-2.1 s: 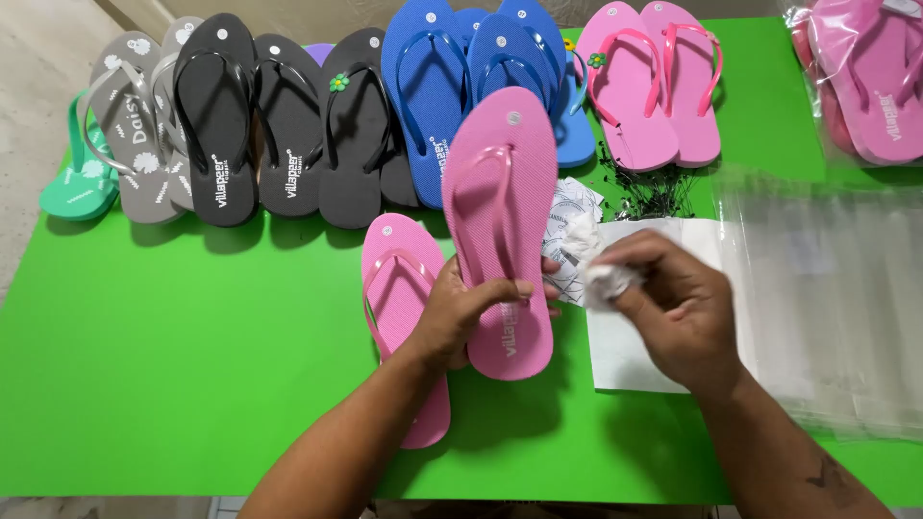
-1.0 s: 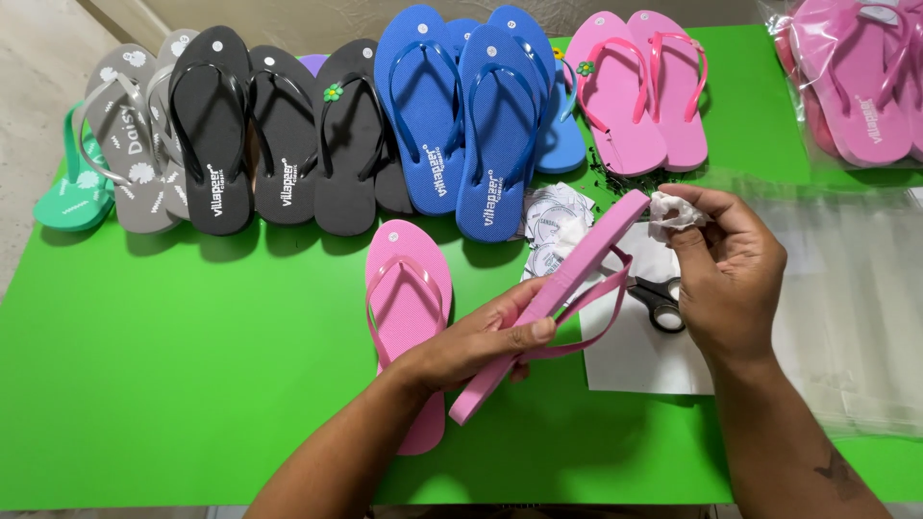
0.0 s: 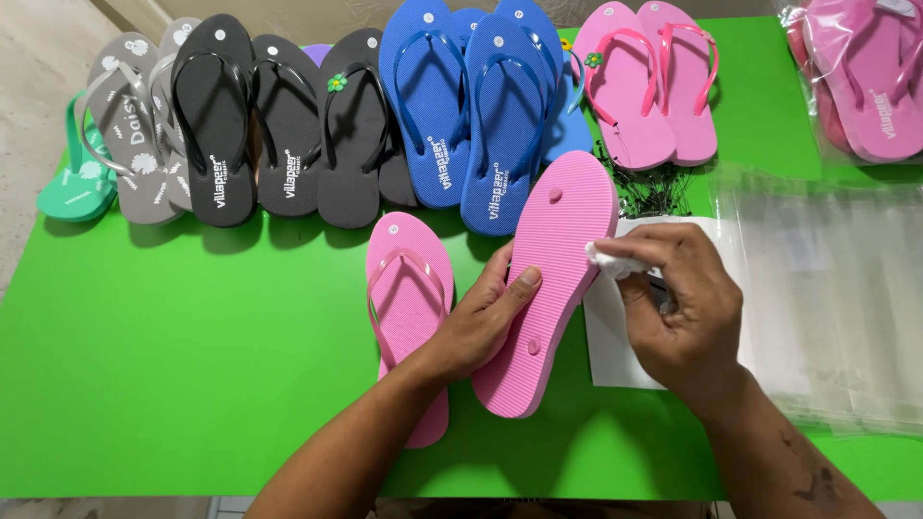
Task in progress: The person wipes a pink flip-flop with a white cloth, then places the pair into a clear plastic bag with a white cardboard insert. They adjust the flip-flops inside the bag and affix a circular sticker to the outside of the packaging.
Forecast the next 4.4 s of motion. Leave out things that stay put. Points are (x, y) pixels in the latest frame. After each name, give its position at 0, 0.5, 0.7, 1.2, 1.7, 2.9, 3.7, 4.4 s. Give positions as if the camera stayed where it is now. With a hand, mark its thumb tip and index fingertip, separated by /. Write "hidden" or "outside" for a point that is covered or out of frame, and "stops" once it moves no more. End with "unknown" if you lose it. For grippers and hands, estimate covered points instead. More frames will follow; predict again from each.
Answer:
pink flip-flop: (548, 281) (520, 247) (492, 237) (442, 233) (429, 231) (418, 220) (486, 238) (469, 232)
crumpled white cloth: (613, 261) (537, 344) (515, 365) (518, 351) (561, 297) (581, 291) (547, 325) (518, 334)
left hand: (533, 271)/(541, 234) (539, 284)/(512, 210) (520, 270)/(486, 205) (422, 246)/(481, 232) (450, 273)/(458, 305) (473, 272)/(494, 245) (450, 242)/(502, 213) (439, 248)/(495, 232)
right hand: (623, 265)/(610, 245) (546, 347)/(524, 336) (539, 367)/(508, 362) (527, 358)/(512, 353) (557, 303)/(556, 287) (589, 300)/(590, 256) (551, 335)/(544, 314) (527, 342)/(509, 319)

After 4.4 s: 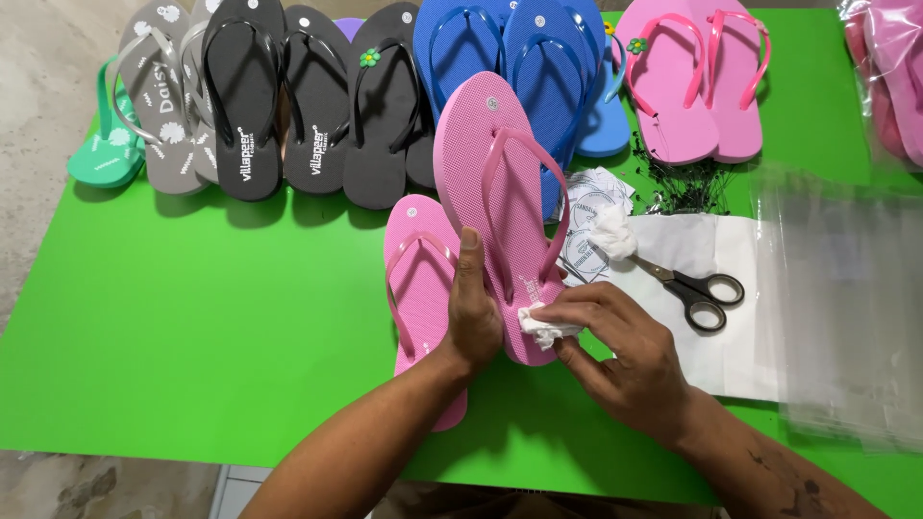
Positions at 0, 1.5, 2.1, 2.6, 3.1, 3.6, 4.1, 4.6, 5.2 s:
pink flip-flop: (500, 219) (577, 247) (576, 254) (578, 248) (571, 259) (594, 285) (594, 284) (596, 278) (604, 311)
crumpled white cloth: (547, 326) (599, 279) (644, 268) (598, 326) (610, 274) (675, 229) (750, 197) (742, 206) (629, 267)
left hand: (469, 233)/(526, 221) (544, 265)/(593, 256) (558, 259)/(593, 291) (600, 313)/(594, 271) (569, 305)/(580, 272) (582, 331)/(602, 300) (555, 264)/(612, 313) (606, 308)/(609, 299) (625, 354)/(623, 339)
right hand: (555, 335)/(540, 310) (591, 289)/(600, 263) (638, 282)/(652, 255) (600, 337)/(602, 310) (603, 270)/(605, 251) (664, 226)/(679, 212) (738, 192)/(764, 189) (725, 206)/(756, 191) (645, 278)/(639, 248)

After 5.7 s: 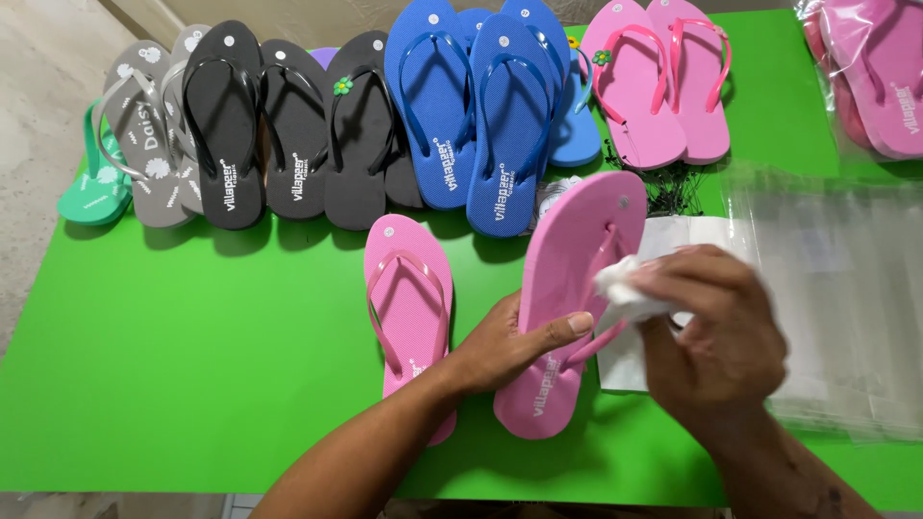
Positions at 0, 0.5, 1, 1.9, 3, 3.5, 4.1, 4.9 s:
pink flip-flop: (568, 300) (538, 272) (560, 282) (396, 312) (429, 365) stops
crumpled white cloth: (630, 290) (665, 220) (661, 217) (631, 272) (580, 296) (549, 273) (565, 282) (549, 273)
left hand: (587, 323)/(586, 322) (546, 293)/(549, 281) (543, 288)/(542, 262) (363, 295)/(385, 293) (420, 335)/(332, 306) (544, 289)/(525, 296) (538, 287)/(541, 271) (515, 299)/(509, 280)
right hand: (638, 296)/(646, 279) (676, 221)/(679, 202) (665, 225)/(666, 206) (652, 258)/(610, 258) (579, 269)/(558, 262) (561, 299)/(565, 247) (550, 299)/(549, 260) (558, 283)/(550, 269)

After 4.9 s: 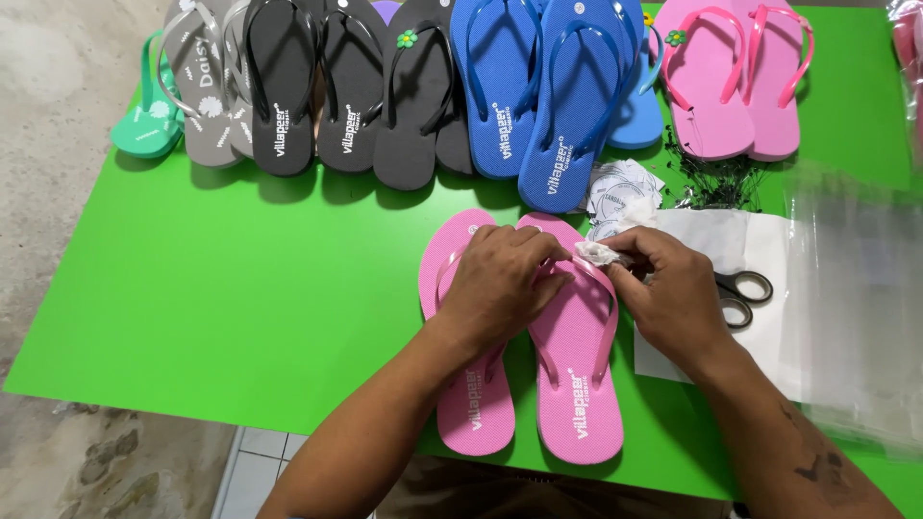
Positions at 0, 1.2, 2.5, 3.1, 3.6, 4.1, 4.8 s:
crumpled white cloth: (596, 254) (637, 235) (641, 225) stops
left hand: (561, 275)/(559, 254) (590, 233)/(606, 212) (665, 122)/(661, 138) (683, 168)/(667, 176) (581, 237)/(579, 235) (566, 233)/(549, 234) (558, 227)/(549, 224)
right hand: (607, 263)/(600, 247) (627, 244)/(631, 220) (608, 265)/(613, 264) (688, 225)/(663, 208) (671, 226)/(651, 230) (694, 214)/(682, 213) (734, 194)/(722, 204)

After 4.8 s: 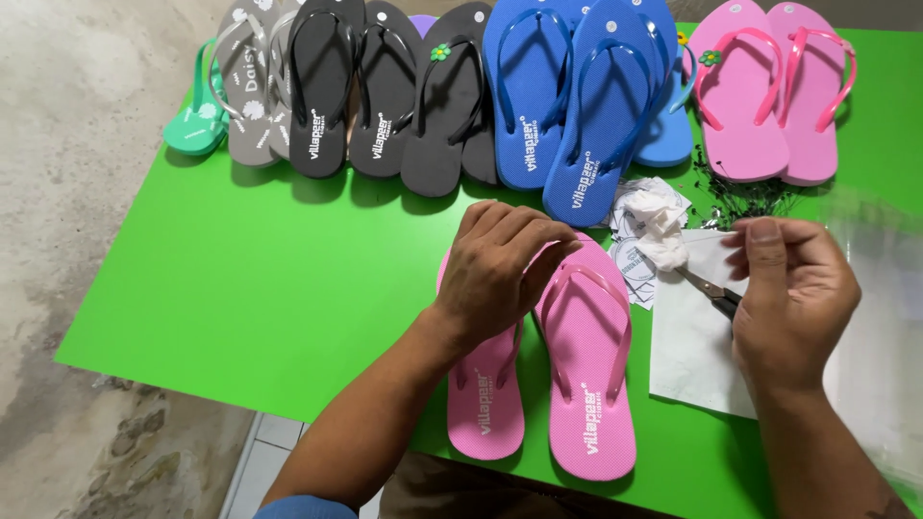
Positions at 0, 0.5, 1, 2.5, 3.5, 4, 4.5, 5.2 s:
pink flip-flop: (483, 346) (483, 346) (483, 335) (522, 279) stops
pink flip-flop: (586, 353) (586, 353) (586, 353) (609, 296) stops
thin black plastic loop fastener: (721, 235) (608, 278) (602, 306) (612, 260) (595, 261) (595, 276) (603, 252) (599, 253)
left hand: (576, 242)/(567, 238) (592, 274)/(580, 269) (488, 284)/(485, 257) (540, 249)/(544, 237) (535, 249)/(524, 243) (599, 283)/(587, 265) (595, 255)/(599, 239) (591, 256)/(593, 248)
right hand: (759, 218)/(747, 228) (626, 285)/(623, 278) (601, 318)/(615, 311) (643, 268)/(655, 266) (625, 266)/(643, 264) (601, 277)/(612, 270) (611, 259)/(617, 254) (609, 260)/(620, 255)

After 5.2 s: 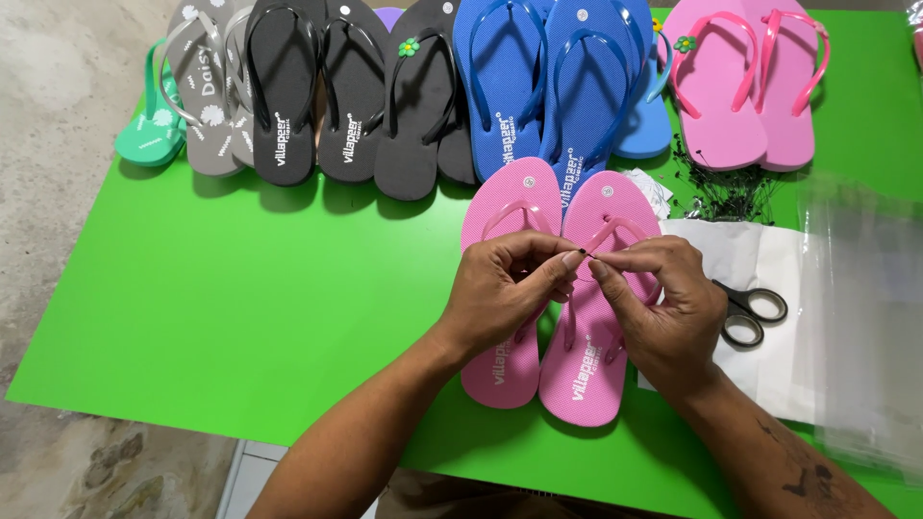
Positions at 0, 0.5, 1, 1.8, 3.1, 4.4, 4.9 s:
pink flip-flop: (506, 283) (506, 283) (506, 283) (506, 283) (506, 283) (495, 267) (411, 32)
pink flip-flop: (596, 298) (596, 298) (596, 298) (596, 298) (596, 298) (597, 279) (510, 31)
left hand: (575, 259)/(577, 249) (574, 259)/(579, 251) (578, 262)/(583, 244) (576, 258)/(577, 252) (573, 252)/(573, 252) (548, 250)/(550, 199) (456, 27)/outside
right hand: (595, 261)/(605, 256) (597, 261)/(603, 259) (597, 261)/(603, 257) (587, 263)/(592, 262) (584, 267)/(587, 259) (703, 283)/(698, 279) (668, 293)/(666, 282)

